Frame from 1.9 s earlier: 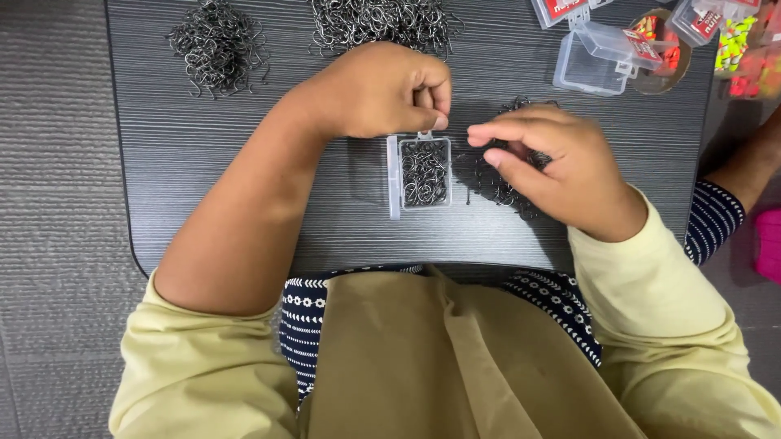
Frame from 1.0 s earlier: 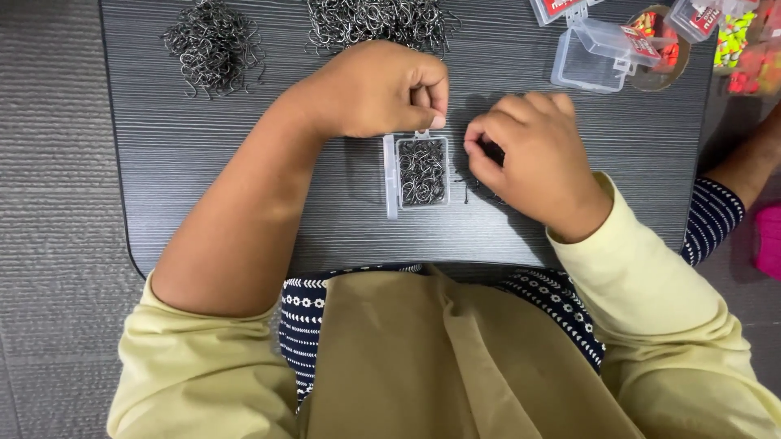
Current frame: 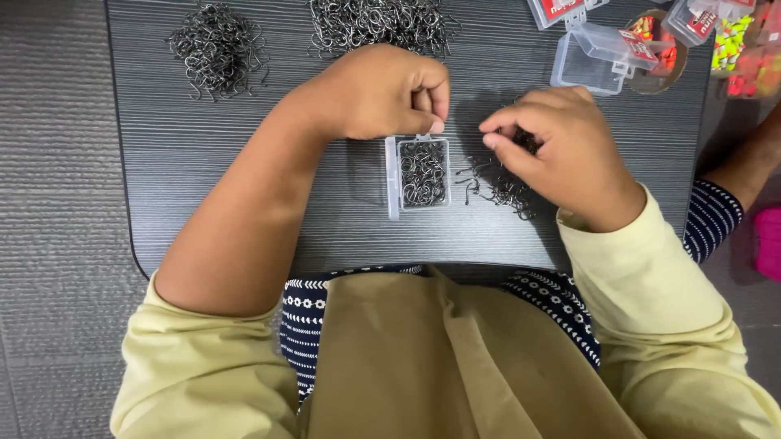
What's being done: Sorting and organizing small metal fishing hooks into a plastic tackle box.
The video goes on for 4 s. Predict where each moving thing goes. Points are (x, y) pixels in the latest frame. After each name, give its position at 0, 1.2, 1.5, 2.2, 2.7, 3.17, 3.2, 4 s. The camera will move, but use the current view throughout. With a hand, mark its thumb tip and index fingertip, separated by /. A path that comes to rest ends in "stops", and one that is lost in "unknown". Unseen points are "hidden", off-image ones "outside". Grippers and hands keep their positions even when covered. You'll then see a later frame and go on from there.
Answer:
small metal fishing hook: (466, 194) (466, 194) (466, 194) (466, 194) (466, 194) (466, 194) (466, 194) (474, 172)
right hand: (492, 142)/(489, 133) (484, 158)/(478, 143) (483, 176)/(482, 168) (482, 186)/(480, 184) (479, 175)/(479, 169) (479, 181)/(476, 176) (478, 183)/(475, 179) (483, 175)/(487, 172)

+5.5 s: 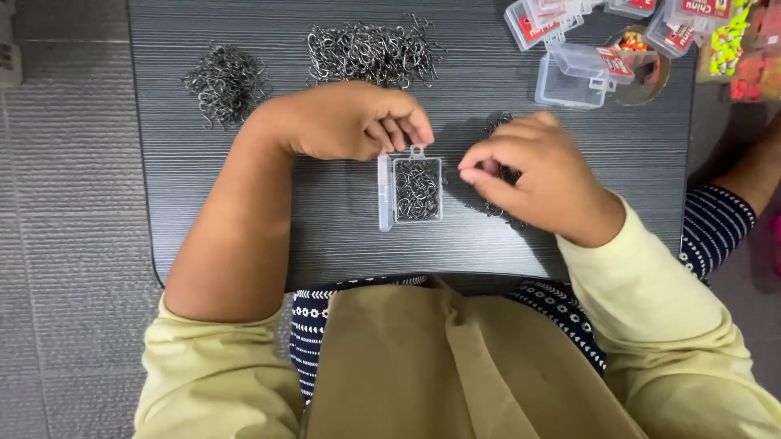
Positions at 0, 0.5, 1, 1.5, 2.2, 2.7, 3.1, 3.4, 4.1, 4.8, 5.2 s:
clear plastic hook box with red label: (414, 190) (418, 193) (441, 187) (567, 151) (624, 136) (671, 125) stops
clear plastic hook box with red label: (577, 77) (577, 77) (577, 77) (577, 77) (544, 79) (472, 109) (465, 114) (468, 119) (468, 165) (458, 175) (457, 176)
left hand: (361, 147)/(422, 143) (412, 185)/(432, 148) (425, 183)/(428, 164) (431, 160)/(430, 155) (443, 157)/(450, 146) (449, 170)/(476, 67) (452, 159)/(470, 83) (456, 169)/(479, 90) (430, 229)/(455, 141) (404, 168)/(431, 163) (406, 163)/(438, 159)
right hand: (469, 176)/(471, 171) (485, 158)/(478, 144) (406, 218)/(445, 180) (518, 187)/(567, 132) (558, 97)/(556, 63) (491, 123)/(474, 101) (517, 123)/(531, 60) (508, 150)/(512, 106) (521, 146)/(523, 136) (528, 145)/(512, 130) (525, 137)/(517, 121)

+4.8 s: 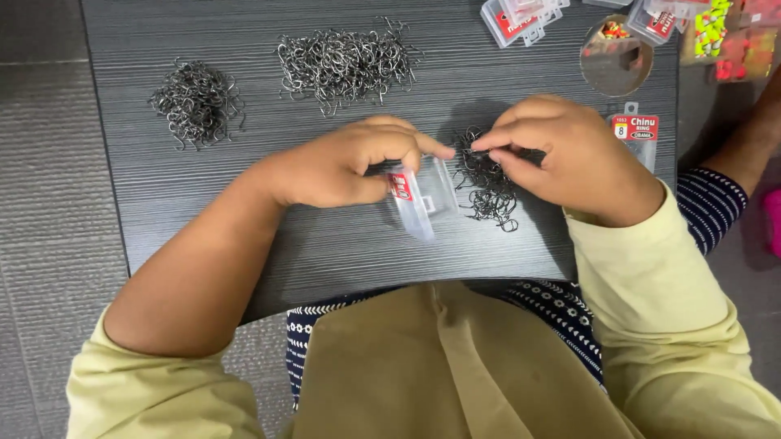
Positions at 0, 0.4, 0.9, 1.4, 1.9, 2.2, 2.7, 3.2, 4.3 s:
small metal fishing hook: hidden hidden hidden hidden hidden hidden (470, 148) (428, 188) (428, 188)
left hand: (375, 189)/(400, 183) (377, 184)/(407, 179) (369, 197)/(385, 190) (369, 215)/(376, 194) (372, 202)/(383, 197) stops
right hand: (500, 159)/(482, 146) (495, 152)/(485, 137) (453, 221)/(442, 193) (519, 141)/(516, 118) (489, 149)/(488, 140) (488, 149)/(484, 140) (483, 152)/(481, 144) (504, 140)/(492, 120) (485, 149)/(480, 140)

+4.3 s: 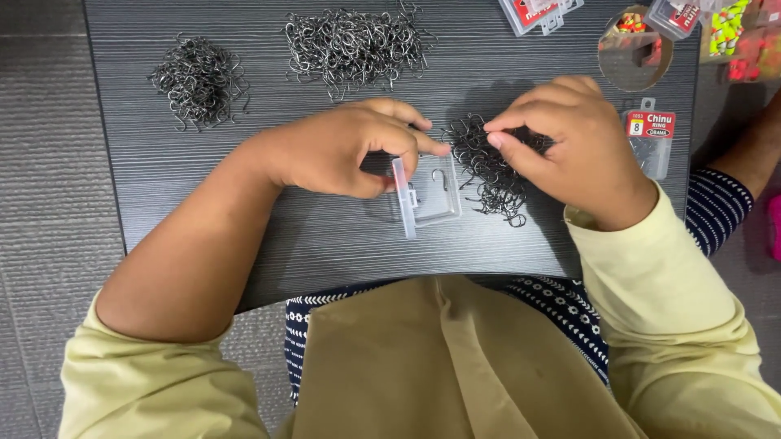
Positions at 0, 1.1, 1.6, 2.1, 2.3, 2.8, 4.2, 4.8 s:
right hand: (498, 139)/(494, 130) (489, 171)/(478, 156) (493, 146)/(490, 122) (484, 147)/(486, 126) (485, 147)/(485, 134) (493, 148)/(495, 137) (486, 150)/(485, 137) (491, 150)/(482, 139)

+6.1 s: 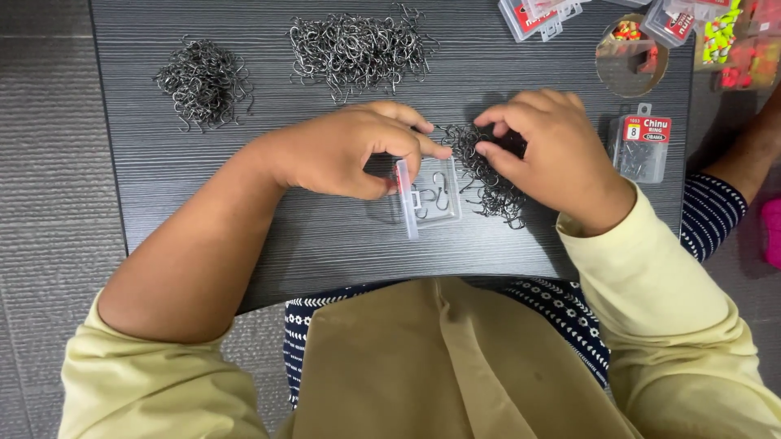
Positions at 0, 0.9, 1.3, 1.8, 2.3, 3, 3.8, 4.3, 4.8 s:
right hand: (486, 149)/(482, 125) (485, 162)/(480, 144) (497, 147)/(463, 145) (484, 151)/(480, 140) (492, 146)/(492, 133) (501, 134)/(490, 116) (497, 145)/(492, 132) (507, 130)/(500, 106) (503, 132)/(498, 109)

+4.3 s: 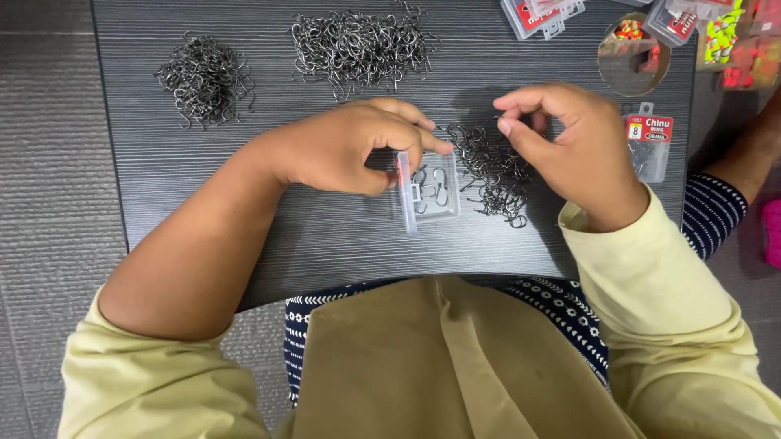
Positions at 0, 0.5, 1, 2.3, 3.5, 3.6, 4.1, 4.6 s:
right hand: (508, 128)/(502, 105) (504, 130)/(500, 108) (486, 146)/(486, 140) (546, 101)/(542, 91) (533, 134)/(539, 124) (530, 127)/(536, 122) (498, 156)/(485, 146) (499, 129)/(502, 125)

